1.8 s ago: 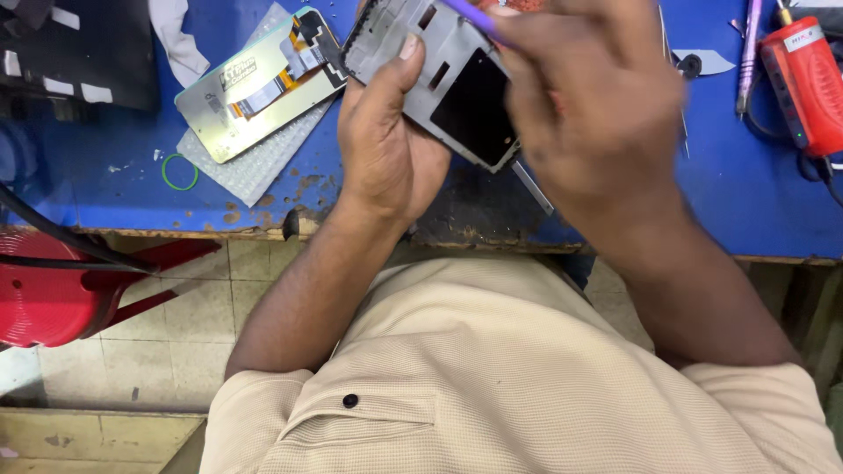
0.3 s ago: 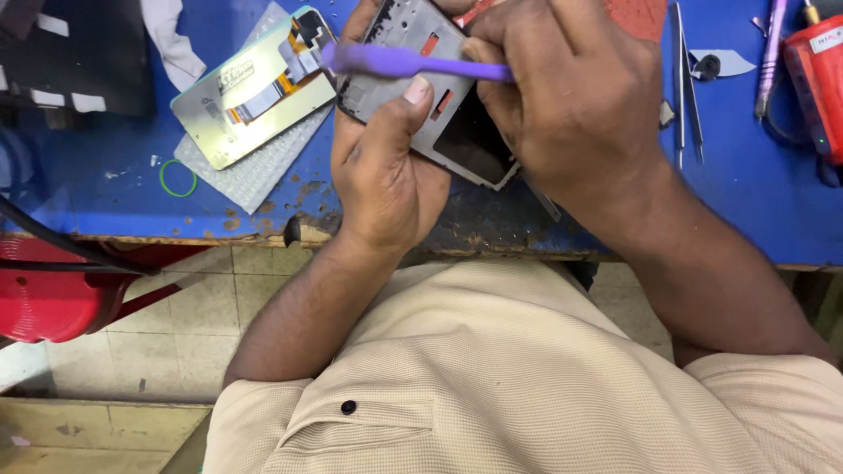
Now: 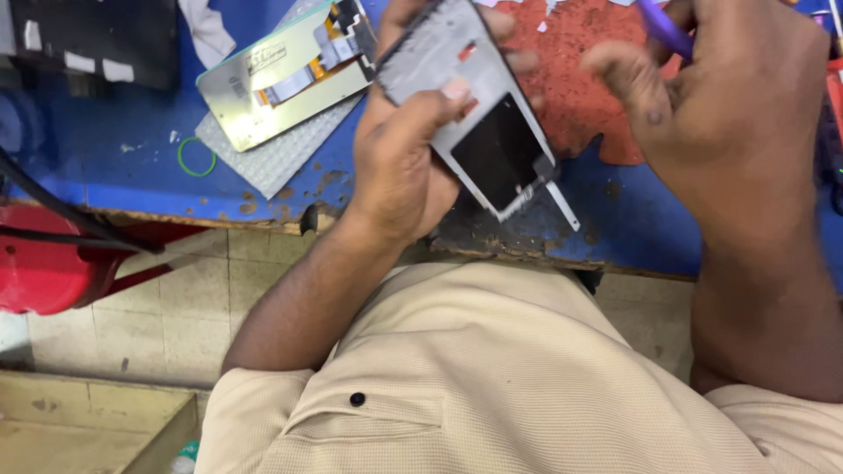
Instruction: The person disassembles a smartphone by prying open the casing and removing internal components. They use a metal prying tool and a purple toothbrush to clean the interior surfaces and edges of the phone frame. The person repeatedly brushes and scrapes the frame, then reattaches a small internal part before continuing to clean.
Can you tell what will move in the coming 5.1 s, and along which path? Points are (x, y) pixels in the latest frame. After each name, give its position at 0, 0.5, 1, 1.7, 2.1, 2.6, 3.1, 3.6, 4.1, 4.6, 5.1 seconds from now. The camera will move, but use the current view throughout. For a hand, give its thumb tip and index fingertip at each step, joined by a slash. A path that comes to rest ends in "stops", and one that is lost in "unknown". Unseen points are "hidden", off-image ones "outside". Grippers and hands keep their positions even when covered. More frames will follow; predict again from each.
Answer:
smartphone frame: (466, 108) (465, 159) (455, 154) (503, 188) (507, 94) (515, 114) (473, 100) (455, 169) (426, 178) (450, 207) (458, 208)
purple toothbrush: (666, 29) (538, 61) (582, 54) (631, 58) (711, 47) (528, 58) (622, 46) (482, 82) (652, 19) (697, 53) (697, 53)
flat metal prying blade: (562, 205) (562, 205) (562, 205) (562, 205) (562, 205) (562, 205) (562, 205) (562, 205) (562, 205) (562, 205) (538, 185)
left hand: (455, 99)/outside (473, 138)/(507, 28) (477, 138)/(528, 43) (486, 63)/(568, 36) (431, 197)/(420, 4) (471, 196)/(441, 20) (404, 173)/outside (361, 154)/(447, 23) (320, 134)/(446, 29) (343, 135)/(495, 63) (356, 161)/(497, 81)
right hand: (589, 61)/(656, 32) (589, 82)/(612, 87) (602, 86)/(618, 99) (580, 103)/(579, 85) (641, 68)/(636, 63) (602, 91)/(595, 60) (644, 110)/(650, 108) (561, 82)/(571, 82) (662, 64)/(668, 55) (633, 140)/(640, 140) (558, 209)/(566, 194)

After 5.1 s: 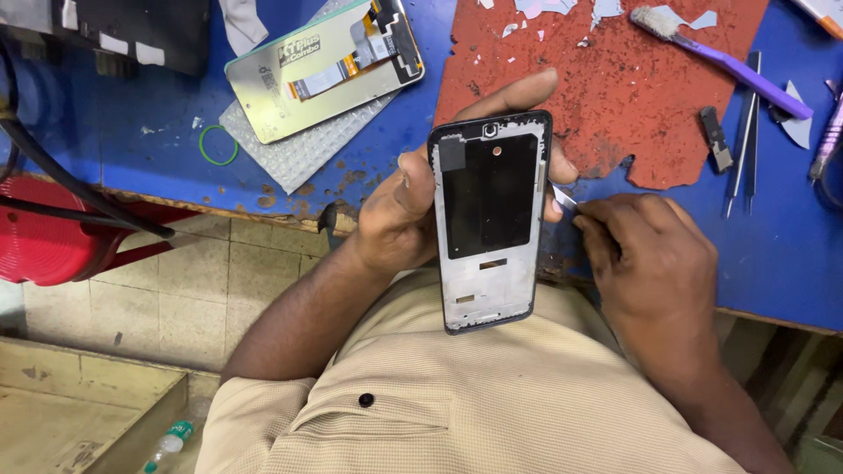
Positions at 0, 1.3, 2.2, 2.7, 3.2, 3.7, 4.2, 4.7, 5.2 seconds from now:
smartphone frame: (490, 221) (509, 195) (537, 194) (553, 191) (515, 220) (502, 253) (497, 255) (495, 264) (495, 264)
flat metal prying blade: (568, 201) hidden hidden hidden (663, 126) (604, 152) (553, 175) hidden hidden
left hand: (398, 170)/(537, 92) (493, 248)/(503, 125) (490, 245)/(502, 120) (489, 241)/(503, 118) (442, 211)/(493, 112) (461, 173)/(546, 169) (463, 175)/(540, 176) (469, 183)/(543, 189) (473, 187)/(540, 210)
right hand: (580, 224)/(590, 210) (522, 185)/(526, 165) (509, 186)/(517, 166) (498, 205)/(509, 188) (647, 157)/(647, 125) (600, 195)/(608, 183) (559, 190)/(572, 176) (559, 192)/(560, 179) (546, 188)/(551, 179)

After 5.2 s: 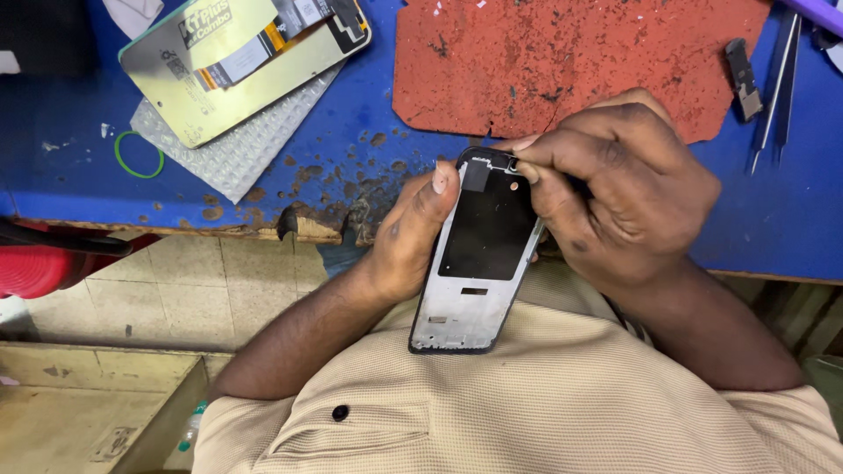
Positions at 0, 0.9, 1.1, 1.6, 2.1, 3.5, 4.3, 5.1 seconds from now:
smartphone frame: (477, 250) (479, 246) (478, 248) (475, 247) (475, 246) (479, 249) (499, 184) (499, 186)
flat metal prying blade: hidden hidden hidden hidden hidden hidden (467, 170) (490, 142)
left hand: (440, 166)/(527, 178) (437, 161)/(531, 145) (440, 164)/(528, 146) (437, 159)/(519, 149) (429, 145)/(530, 137) (431, 162)/(526, 141) (434, 224)/(484, 94) (443, 233)/(488, 112)
right hand: (530, 154)/(534, 145) (544, 158)/(554, 142) (538, 157)/(547, 146) (518, 150)/(530, 138) (540, 148)/(555, 135) (547, 156)/(566, 144) (474, 181)/(494, 162) (485, 169)/(507, 153)

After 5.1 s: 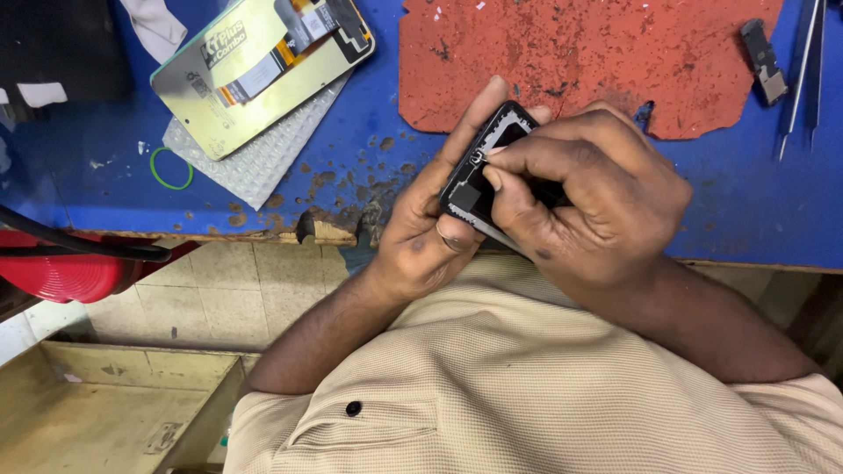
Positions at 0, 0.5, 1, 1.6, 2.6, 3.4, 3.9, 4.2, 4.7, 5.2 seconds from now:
smartphone frame: (507, 184) (511, 205) (512, 202) (519, 194) (455, 196) (443, 201) (451, 136) (423, 84) (415, 64) (439, 63)
purple toothbrush: hidden hidden hidden hidden (628, 75) (665, 61) (562, 80) (642, 172) (515, 194) (511, 103)
flat metal prying blade: (494, 140) (508, 122) (515, 113) (566, 116) (595, 133) stops
left hand: (450, 232)/(497, 110) (453, 237)/(491, 110) (449, 238)/(484, 109) (436, 225)/(479, 92) (376, 129)/(488, 53) (341, 112)/(467, 21) (337, 56)/(473, 30) outside outside outside
right hand: (493, 168)/(514, 150) (510, 132)/(541, 130) (529, 121)/(552, 120) (570, 110)/(592, 103) (632, 84)/(654, 95) (679, 84)/(702, 100) (582, 104)/(600, 105) (641, 177)/(665, 172) (552, 194)/(556, 177) (509, 155)/(533, 151)

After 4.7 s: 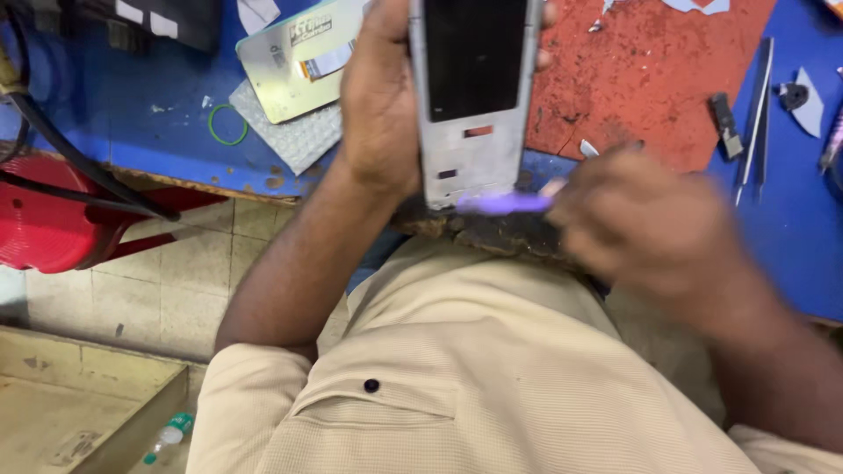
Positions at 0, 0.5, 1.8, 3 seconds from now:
smartphone frame: (474, 86) (493, 89) (492, 114) (440, 97)
purple toothbrush: (537, 203) (555, 120) (526, 156) (699, 109)
left hand: outside/(501, 19) outside/(508, 19) (419, 14)/(533, 39) (378, 31)/(407, 27)
right hand: (561, 214)/(569, 198) (536, 170)/(560, 166) (547, 156)/(568, 151) (711, 156)/(720, 144)

